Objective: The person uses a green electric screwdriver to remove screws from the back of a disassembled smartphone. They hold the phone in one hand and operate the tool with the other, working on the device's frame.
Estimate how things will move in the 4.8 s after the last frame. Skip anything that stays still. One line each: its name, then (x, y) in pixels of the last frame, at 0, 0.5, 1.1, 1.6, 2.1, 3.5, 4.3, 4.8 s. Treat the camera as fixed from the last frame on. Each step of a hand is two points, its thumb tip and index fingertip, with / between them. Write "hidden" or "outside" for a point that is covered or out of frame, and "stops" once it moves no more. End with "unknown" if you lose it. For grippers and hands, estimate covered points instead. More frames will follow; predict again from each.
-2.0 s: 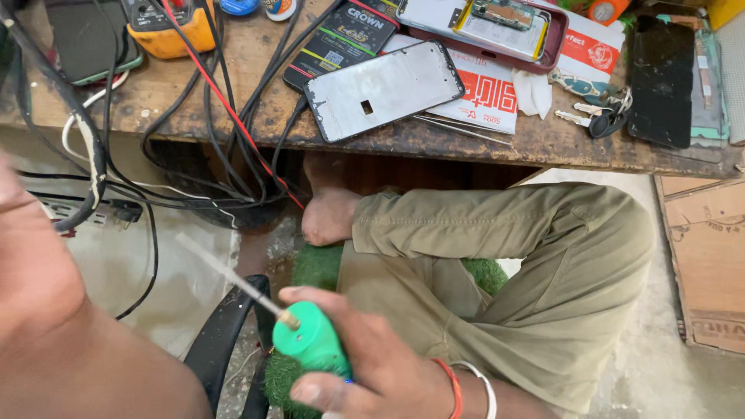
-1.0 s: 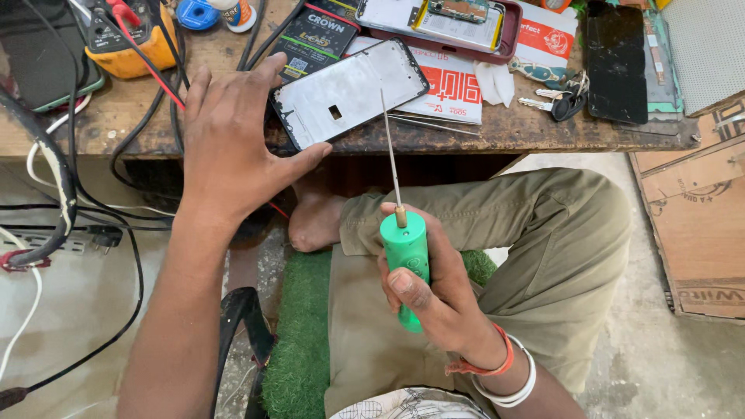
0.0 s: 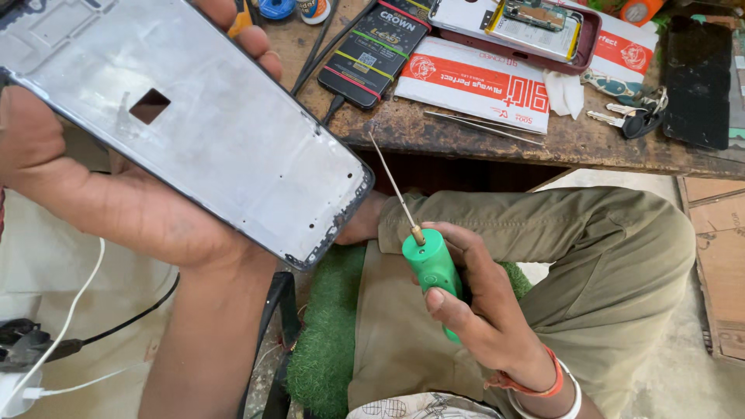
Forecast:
green electric screwdriver: (431, 263) (432, 277) (447, 273) (448, 274) (467, 332) (558, 306) (428, 268) (434, 260)
smartphone frame with silver plate: (186, 122) (152, 133) (141, 159) (153, 156) (156, 272) (478, 302) (359, 273) (355, 266)
left hand: (70, 89)/(63, 10) (66, 111)/(49, 17) (88, 150)/(57, 36) (148, 188)/(118, 73) (127, 248)/(80, 125) (428, 342)/(398, 266) (301, 210)/(360, 178) (291, 203)/(350, 169)
right hand: (430, 295)/(427, 229) (433, 309)/(441, 238) (449, 308)/(453, 236) (453, 308)/(456, 237) (498, 368)/(449, 281) (621, 341)/(524, 236) (434, 303)/(427, 239) (443, 287)/(442, 238)

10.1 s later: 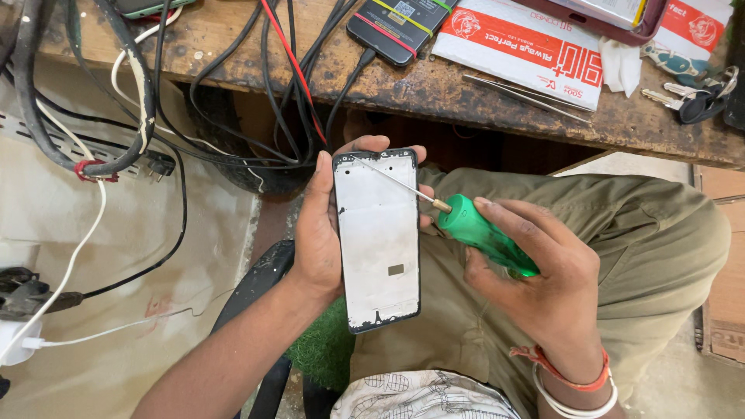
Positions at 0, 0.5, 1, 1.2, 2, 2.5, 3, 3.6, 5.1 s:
green electric screwdriver: (470, 226) (501, 225) (498, 223) (497, 223) (493, 226) (501, 224) (467, 247) (432, 280) (471, 227)
smartphone frame with silver plate: (378, 239) (364, 272) (359, 274) (363, 273) (363, 271) (348, 290) (360, 291) (373, 291) (363, 243)
left hand: (316, 153)/(384, 142) (314, 156)/(394, 158) (321, 158)/(395, 166) (326, 159)/(396, 168) (340, 164)/(408, 181) (403, 173)/(459, 207) (407, 191)/(446, 226) (413, 196)/(443, 227) (278, 183)/(384, 149)
right hand: (475, 252)/(485, 201) (506, 249)/(521, 200) (502, 249)/(517, 201) (501, 250)/(516, 202) (497, 250)/(511, 202) (508, 247)/(515, 213) (481, 266)/(477, 237) (454, 289)/(437, 267) (477, 256)/(487, 202)

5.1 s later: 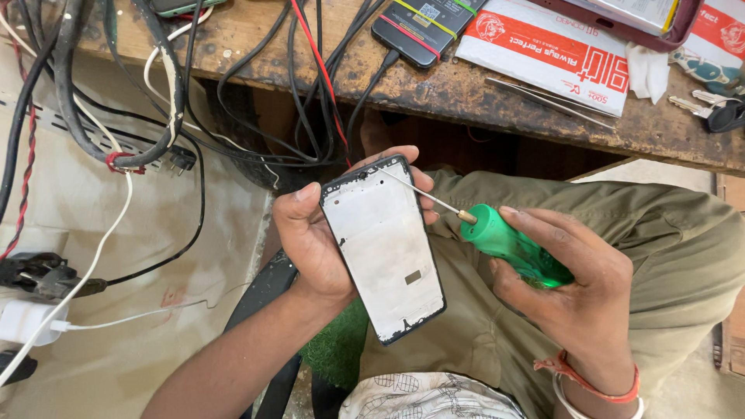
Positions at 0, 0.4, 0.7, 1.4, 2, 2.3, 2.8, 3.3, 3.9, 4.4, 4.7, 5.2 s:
green electric screwdriver: (494, 234) (494, 234) (492, 235) (497, 236) (501, 234) (510, 231) (477, 258) (475, 258) (475, 255) (466, 263) (472, 255) (485, 246)
smartphone frame with silver plate: (385, 247) (384, 247) (384, 247) (382, 246) (382, 248) (379, 244) (384, 225) (379, 228) (379, 230) (379, 233) (377, 236) (357, 264)
left hand: (305, 185)/(408, 154) (304, 186)/(407, 157) (305, 187)/(406, 157) (314, 187)/(412, 160) (312, 187)/(411, 161) (307, 187)/(406, 154) (322, 215)/(382, 137) (291, 216)/(373, 144) (296, 224)/(377, 148) (293, 226)/(379, 150) (289, 221)/(379, 147) (268, 201)/(389, 162)
right hand: (499, 264)/(512, 210) (497, 265)/(511, 212) (496, 264)/(510, 211) (505, 266)/(518, 212) (508, 263)/(521, 209) (513, 261)/(528, 207) (479, 288)/(492, 233) (480, 290)/(493, 233) (481, 287)/(495, 231) (471, 294)/(484, 236) (476, 287)/(491, 230) (489, 276)/(505, 223)

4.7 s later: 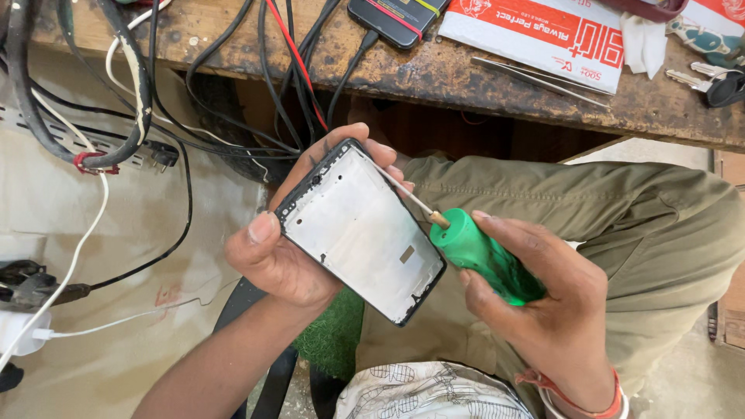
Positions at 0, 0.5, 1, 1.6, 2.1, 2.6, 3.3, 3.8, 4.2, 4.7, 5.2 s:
green electric screwdriver: (464, 244) (478, 234) (488, 229) (493, 225) (471, 242) (469, 246) (467, 244) (465, 243) (466, 241) (506, 219) (473, 244)
smartphone frame with silver plate: (361, 229) (342, 260) (346, 261) (340, 264) (358, 225) (326, 218) (333, 216) (335, 219) (345, 223) (352, 255) (358, 255)
left hand: (263, 218)/(362, 134) (239, 198)/(374, 149) (253, 207)/(378, 150) (249, 195)/(382, 158) (278, 233)/(343, 126) (210, 215)/(306, 123) (220, 223)/(303, 116) (227, 222)/(308, 117) (246, 224)/(325, 119) (256, 250)/(352, 140) (254, 239)/(361, 145)
right hand: (470, 277)/(483, 218) (482, 265)/(498, 210) (495, 257)/(511, 203) (500, 253)/(518, 198) (475, 274)/(490, 214) (477, 275)/(485, 218) (474, 273)/(482, 215) (473, 273)/(482, 214) (475, 271)/(484, 212) (501, 249)/(521, 192) (480, 274)/(496, 214)

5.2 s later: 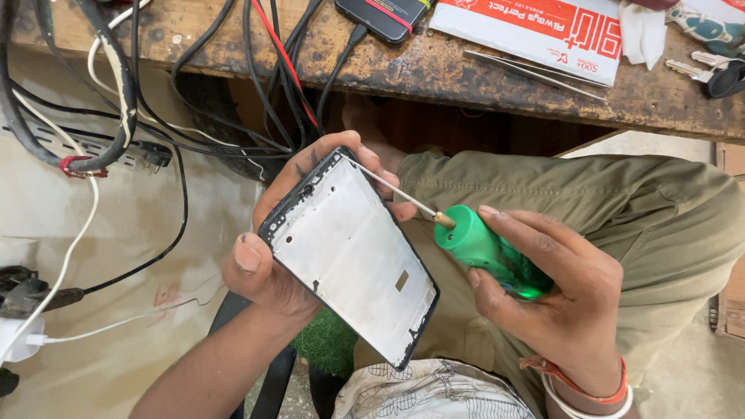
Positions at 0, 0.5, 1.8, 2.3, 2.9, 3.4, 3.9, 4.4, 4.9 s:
green electric screwdriver: (470, 240) (468, 243) (471, 237) (481, 237) (487, 231) (490, 229) (472, 247) (472, 258) (474, 259)
smartphone frame with silver plate: (350, 255) (347, 258) (345, 254) (333, 263) (325, 281) (343, 250) (351, 225) (359, 229) (361, 228)
left hand: (238, 243)/(353, 139) (237, 243)/(353, 141) (227, 236)/(352, 139) (234, 224)/(360, 149) (237, 199)/(382, 175) (260, 228)/(364, 146) (291, 244)/(341, 132) (313, 266)/(344, 137) (321, 271)/(347, 142)
right hand: (478, 270)/(494, 209) (479, 275)/(491, 212) (482, 270)/(492, 208) (489, 268)/(503, 207) (497, 257)/(511, 200) (496, 262)/(513, 201) (479, 280)/(488, 216) (481, 293)/(489, 225) (485, 297)/(493, 229)

